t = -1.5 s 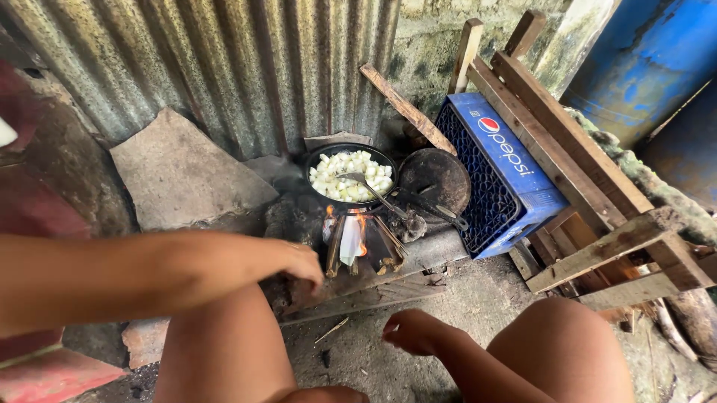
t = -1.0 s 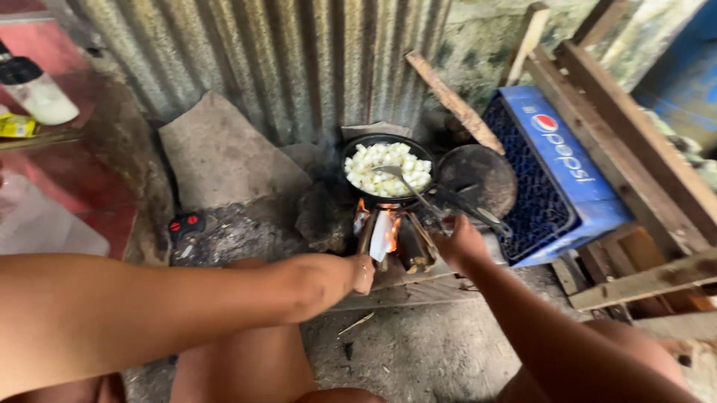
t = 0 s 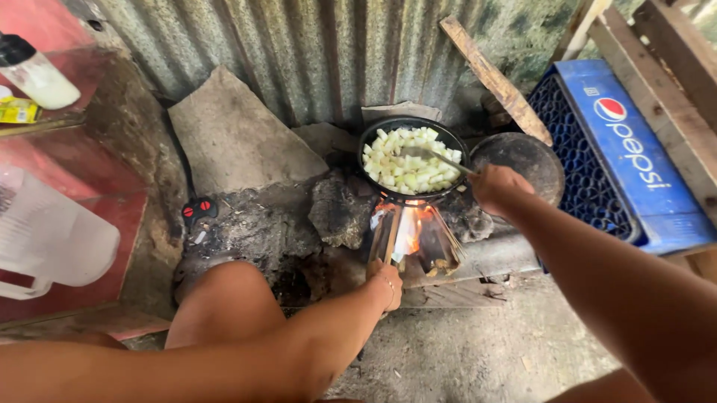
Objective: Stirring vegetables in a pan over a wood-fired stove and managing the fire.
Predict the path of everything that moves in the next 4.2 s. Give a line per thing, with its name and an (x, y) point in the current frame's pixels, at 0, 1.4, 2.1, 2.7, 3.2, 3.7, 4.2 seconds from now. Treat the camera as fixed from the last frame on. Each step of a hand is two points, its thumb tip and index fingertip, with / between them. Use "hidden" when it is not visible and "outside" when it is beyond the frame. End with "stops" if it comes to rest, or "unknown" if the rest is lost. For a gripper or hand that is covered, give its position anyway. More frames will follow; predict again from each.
metal ladle: (445, 161) (582, 191) (596, 191) (614, 201) (612, 200) (609, 199) (606, 199)
narrow split firewood stick: (391, 236) (401, 225) (407, 224) (404, 226) (393, 223) (401, 229) (405, 227)
left hand: (390, 295)/(388, 294) (391, 260)/(389, 261) (398, 244)/(395, 246) (394, 272)/(393, 272) (382, 259)/(378, 263) (410, 267)/(409, 265) (407, 269)/(402, 273)
right hand: (470, 180)/(484, 181) (562, 245)/(538, 251) (587, 247)/(561, 257) (606, 248)/(577, 259) stops

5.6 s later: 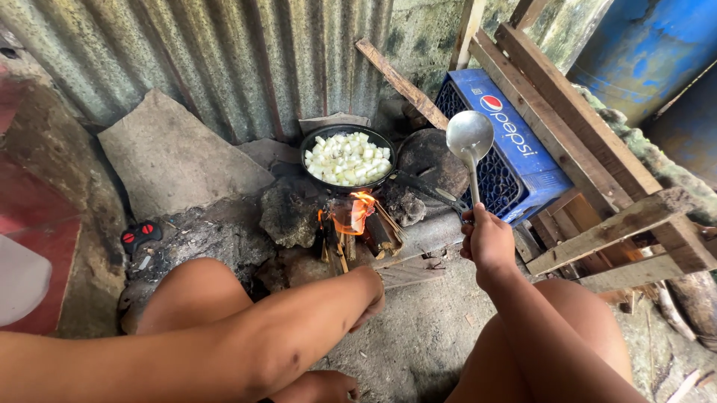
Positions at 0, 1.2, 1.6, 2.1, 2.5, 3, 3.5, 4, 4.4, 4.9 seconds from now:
narrow split firewood stick: (343, 257) (336, 235) (344, 233) (344, 240) (340, 246) stops
wide firewood piece: (382, 231) (382, 231) (382, 231) (382, 231) (382, 231) (381, 225) (378, 220) (381, 225) (379, 221) (377, 216)
left hand: (348, 321)/(352, 317) (333, 286)/(338, 285) (339, 278)/(342, 273) (338, 280)/(344, 277) (368, 282)/(372, 283) (387, 259)/(386, 257) (386, 249)/(385, 247) (377, 243)/(392, 240) (382, 238)/(385, 238) (384, 228)/(387, 231)

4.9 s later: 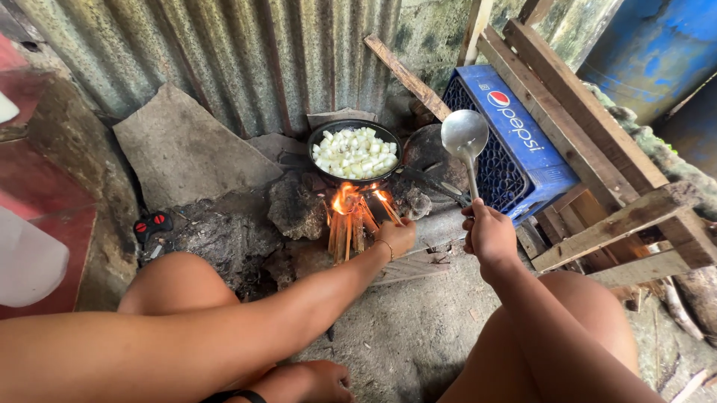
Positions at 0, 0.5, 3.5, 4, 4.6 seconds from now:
metal ladle: (469, 167) (462, 168) (439, 171) (429, 170) (417, 168)
wide firewood piece: (383, 209) (384, 218) (379, 224) stops
left hand: (390, 222)/(393, 226) (375, 241)/(393, 242) unknown
right hand: (479, 200)/(462, 216) (472, 203)/(456, 218) (452, 209)/(441, 227) (444, 207)/(434, 225) (437, 208)/(426, 228)

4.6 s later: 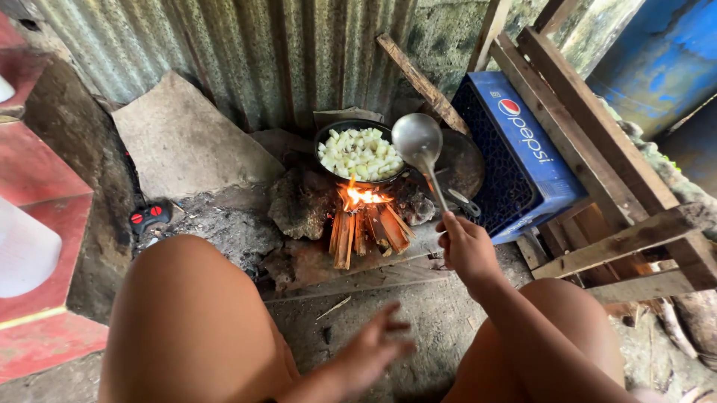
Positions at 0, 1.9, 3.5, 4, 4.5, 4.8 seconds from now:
metal ladle: (429, 174) (216, 130) (243, 145) (239, 146) (229, 143) (226, 145)
left hand: (412, 343)/(399, 309) (235, 178)/(247, 198) (255, 189)/(262, 208) (253, 189)/(261, 208) (247, 187)/(253, 206) (245, 188)/(252, 206)

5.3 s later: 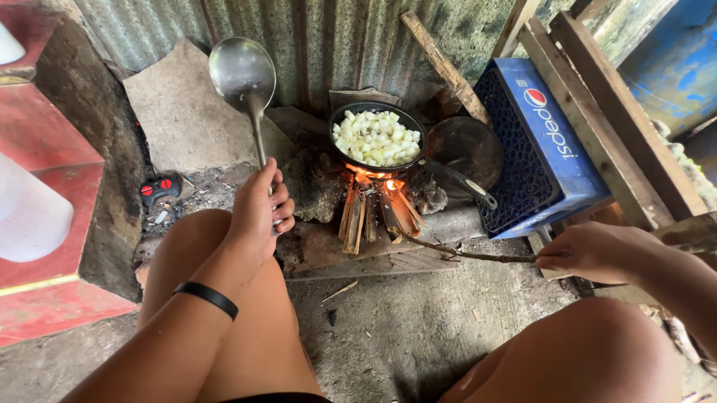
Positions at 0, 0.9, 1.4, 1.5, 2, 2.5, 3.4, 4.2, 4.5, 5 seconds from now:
metal ladle: (254, 116) (257, 116) (264, 113) (265, 113) (260, 115) (261, 112) (263, 113) (257, 107) (212, 87) (200, 78)
long thin twig: (510, 259) (535, 281) (538, 289) (537, 296) (497, 297) (495, 298) (478, 301) (493, 294) (506, 264) (481, 234)
left hand: (270, 161)/(275, 181) (271, 163)/(277, 183) (278, 160)/(283, 180) (279, 160)/(284, 180) (275, 162)/(281, 182) (275, 159)/(281, 179) (276, 158)/(281, 180) (266, 156)/(274, 178) (226, 147)/(242, 169) (212, 134)/(229, 158)
right hand: (539, 268)/(544, 262) (540, 289)/(543, 281) (531, 295)/(535, 286) (530, 304)/(534, 296) (485, 302)/(491, 300) (483, 299)/(490, 299) (473, 306)/(478, 304) (483, 299)/(485, 297) (532, 276)/(532, 269) (529, 253)/(530, 249)

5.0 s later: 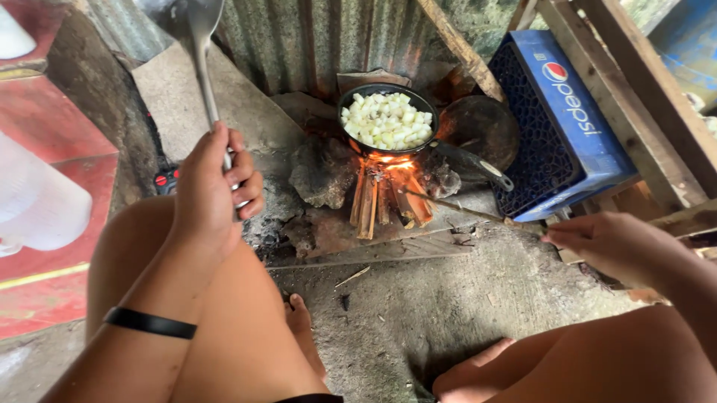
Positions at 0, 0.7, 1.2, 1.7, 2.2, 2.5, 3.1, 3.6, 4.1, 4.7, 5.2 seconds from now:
metal ladle: (201, 65) (206, 60) (222, 56) (280, 64) (293, 69) (290, 67) (265, 58) (232, 69) (333, 94) (412, 104) (507, 110)
long thin twig: (499, 221) (468, 218) (441, 199) (426, 182) (423, 181) (440, 219) stops
left hand: (216, 123)/(234, 148) (222, 117)/(242, 143) (235, 116)/(254, 142) (282, 116)/(298, 141) (292, 117)/(307, 143) (290, 114)/(305, 141) (266, 120)/(285, 148) (239, 142)/(264, 162) (326, 174)/(342, 195) (381, 227)/(399, 228) (393, 267)/(395, 266)
right hand: (551, 240)/(551, 235) (522, 244)/(514, 232) (484, 224)/(472, 215) (448, 213)/(446, 206) (438, 208)/(439, 193) (458, 217)/(457, 209) (415, 296)/(419, 305) (364, 279)/(365, 291) (341, 223)/(323, 228) (404, 218)/(392, 220) (534, 161)/(522, 174)

